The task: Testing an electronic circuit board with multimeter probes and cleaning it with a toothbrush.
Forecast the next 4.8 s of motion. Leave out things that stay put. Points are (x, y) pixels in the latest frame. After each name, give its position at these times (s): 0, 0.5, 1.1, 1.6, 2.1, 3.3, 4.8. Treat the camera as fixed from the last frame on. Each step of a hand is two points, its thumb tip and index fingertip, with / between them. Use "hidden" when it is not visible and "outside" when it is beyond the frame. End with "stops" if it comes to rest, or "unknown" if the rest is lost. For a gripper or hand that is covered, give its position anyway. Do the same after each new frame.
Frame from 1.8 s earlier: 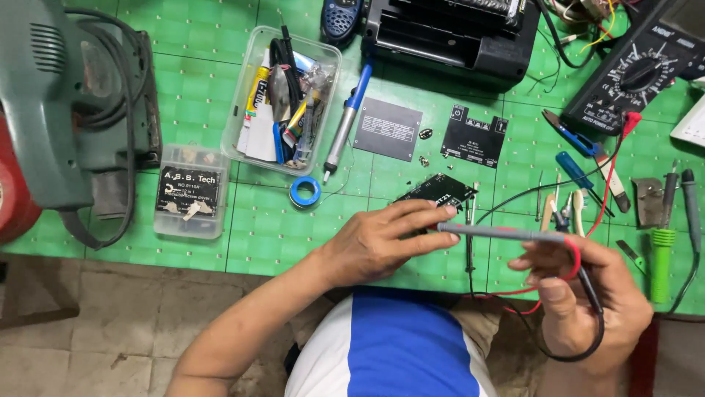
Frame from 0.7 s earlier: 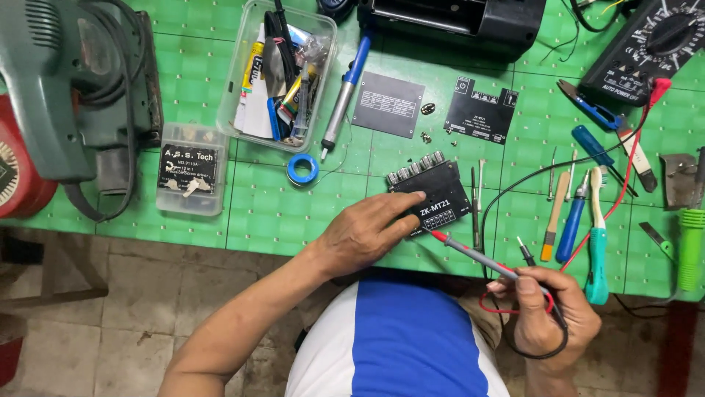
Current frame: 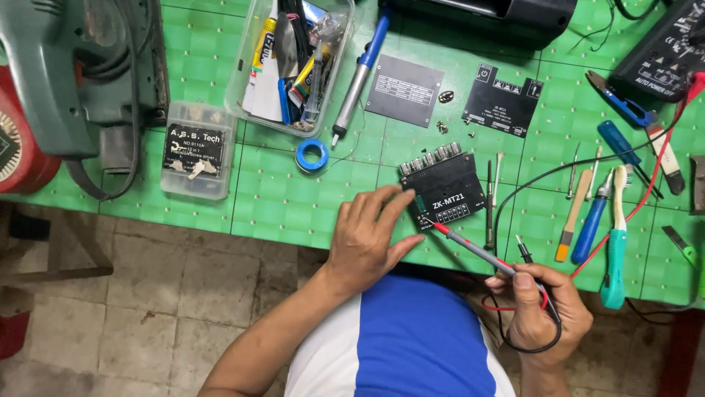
black ZK-MT21 circuit board: (443, 189) (446, 187) (428, 187) (415, 176) (414, 172) (419, 168) (414, 173)
red and grey multimeter probe: (478, 251) (476, 250) (476, 255) (465, 242) (462, 240) (462, 240) (471, 239)
black multimeter probe: (536, 280) (538, 276) (539, 276) (527, 263) (522, 259) (523, 253) (535, 270)
left hand: (425, 236)/(410, 193) (438, 240)/(414, 160) (425, 222)/(392, 168) (425, 216)/(378, 160) (428, 225)/(379, 162) (428, 219)/(381, 159) (433, 267)/(415, 248)
right hand: (522, 272)/(521, 269) (523, 271)/(521, 270) (525, 275)/(524, 270) (514, 260)/(512, 256) (509, 256)/(507, 253) (507, 252)/(504, 248) (515, 271)/(518, 263)

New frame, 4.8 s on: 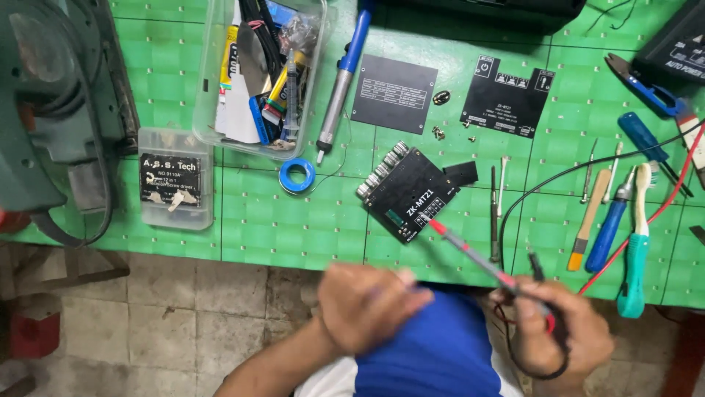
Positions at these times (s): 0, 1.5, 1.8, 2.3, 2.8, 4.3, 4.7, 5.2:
red and grey multimeter probe: (474, 256) (347, 273) (351, 267) (354, 264) (351, 270) (351, 273) (339, 266) (341, 266)
black multimeter probe: (544, 292) (456, 259) (457, 259) (456, 258) (455, 258) (451, 257) stops
left hand: (431, 296)/(411, 279) (365, 273)/(372, 249) (368, 262)/(374, 245) (369, 259)/(375, 244) (369, 266)/(375, 250) (368, 270)/(374, 254) (353, 264)/(357, 244) (355, 261)/(361, 244)
right hand: (522, 293)/(526, 283) (431, 249)/(432, 242) (431, 247)/(432, 242) (433, 248)/(434, 242) (433, 247)/(434, 242) (428, 247)/(427, 241) (423, 241)/(422, 235) (421, 241)/(419, 233)

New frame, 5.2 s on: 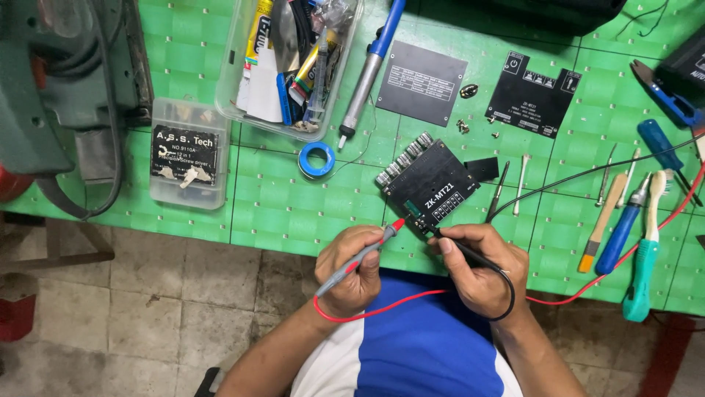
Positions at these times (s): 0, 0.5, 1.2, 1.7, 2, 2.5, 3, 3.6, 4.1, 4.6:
red and grey multimeter probe: (359, 257) (410, 280) (564, 277) (587, 225) (597, 182) (583, 175) (573, 181) stops
black multimeter probe: (465, 250) (493, 296) (564, 291) (603, 247) (621, 196) (589, 203) stops
white and teal toothbrush: (648, 244) (648, 244) (648, 244) (648, 244) (648, 244) (648, 244) (648, 244) (648, 240) (646, 241) (563, 258)
left hand: (377, 252)/(381, 235) (424, 288)/(432, 276) (559, 304)/(606, 282) (540, 278)/(605, 259) (459, 247)/(433, 194) (448, 235)/(402, 166) (444, 221)/(399, 159) (441, 230)/(395, 170) (441, 224)/(387, 164) (436, 222)/(387, 164)
right hand: (439, 236)/(438, 228) (477, 291)/(476, 274) (541, 310)/(574, 271) (573, 260)/(610, 225) (587, 207)/(616, 170) (566, 203)/(591, 176) (638, 239)/(634, 222) (639, 252)/(665, 248) (640, 245)/(660, 247) (575, 284)/(577, 261)

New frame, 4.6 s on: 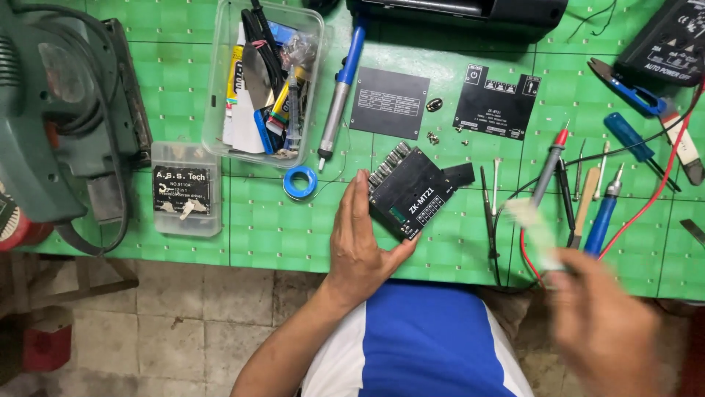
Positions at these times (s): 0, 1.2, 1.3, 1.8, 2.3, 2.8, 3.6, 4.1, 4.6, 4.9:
white and teal toothbrush: (545, 254) (448, 260) (457, 247) (450, 252) (458, 244) (453, 251) (472, 244) (476, 241) (467, 254) (479, 245)
right hand: (559, 278)/(560, 255) (470, 279)/(446, 251) (479, 268)/(459, 238) (473, 274)/(451, 244) (479, 267)/(460, 234) (474, 276)/(454, 244) (489, 274)/(476, 238) (496, 273)/(478, 236) (487, 279)/(466, 245) (497, 278)/(481, 241)

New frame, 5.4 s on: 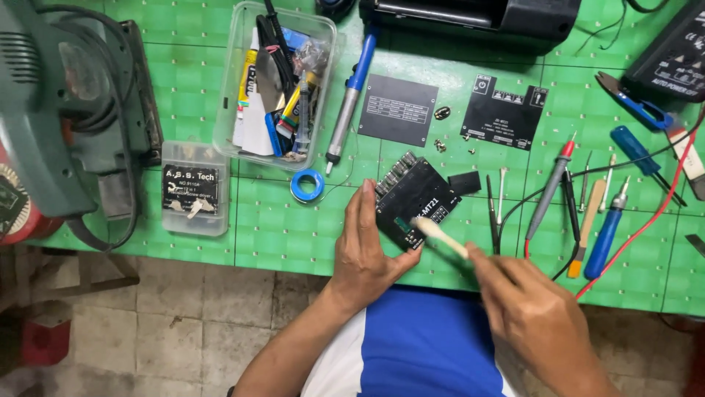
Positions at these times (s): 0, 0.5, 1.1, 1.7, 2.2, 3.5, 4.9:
white and teal toothbrush: (466, 254) (463, 256) (441, 227) (473, 196) (481, 249) (477, 252) (453, 252)
right hand: (484, 277)/(469, 246) (481, 279)/(464, 249) (461, 250)/(440, 217) (488, 217)/(473, 190) (499, 280)/(483, 245) (498, 275)/(477, 247) (471, 269)/(452, 243)

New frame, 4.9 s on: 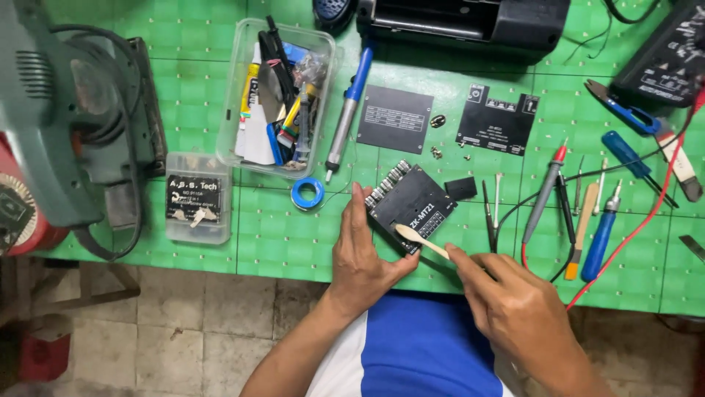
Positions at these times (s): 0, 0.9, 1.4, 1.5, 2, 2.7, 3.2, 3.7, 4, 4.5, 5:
black ZK-MT21 circuit board: (410, 207) (417, 202) (416, 199) (415, 197) (441, 162) (445, 143) (412, 119) (400, 121) (400, 122) (410, 132) (412, 137)
white and teal toothbrush: (449, 256) (457, 239) (495, 226) (490, 227) (525, 195) (514, 123) (513, 164) (482, 185) (519, 174) (495, 128) (490, 123)
left hand: (417, 243)/(357, 189) (425, 236)/(361, 182) (427, 231)/(362, 178) (429, 229)/(360, 176) (449, 201)/(379, 146) (384, 109)/(441, 114) (346, 102)/(411, 68) (332, 116)/(398, 73) (331, 114)/(394, 74) (348, 119)/(415, 83) (357, 130)/(409, 88)
right hand: (467, 273)/(447, 247) (472, 259)/(458, 228) (505, 246)/(497, 215) (500, 250)/(493, 219) (509, 207)/(506, 185) (486, 137)/(479, 142) (518, 185)/(510, 150) (482, 204)/(480, 167) (520, 187)/(521, 161) (460, 145)/(461, 149) (465, 121)/(466, 150)

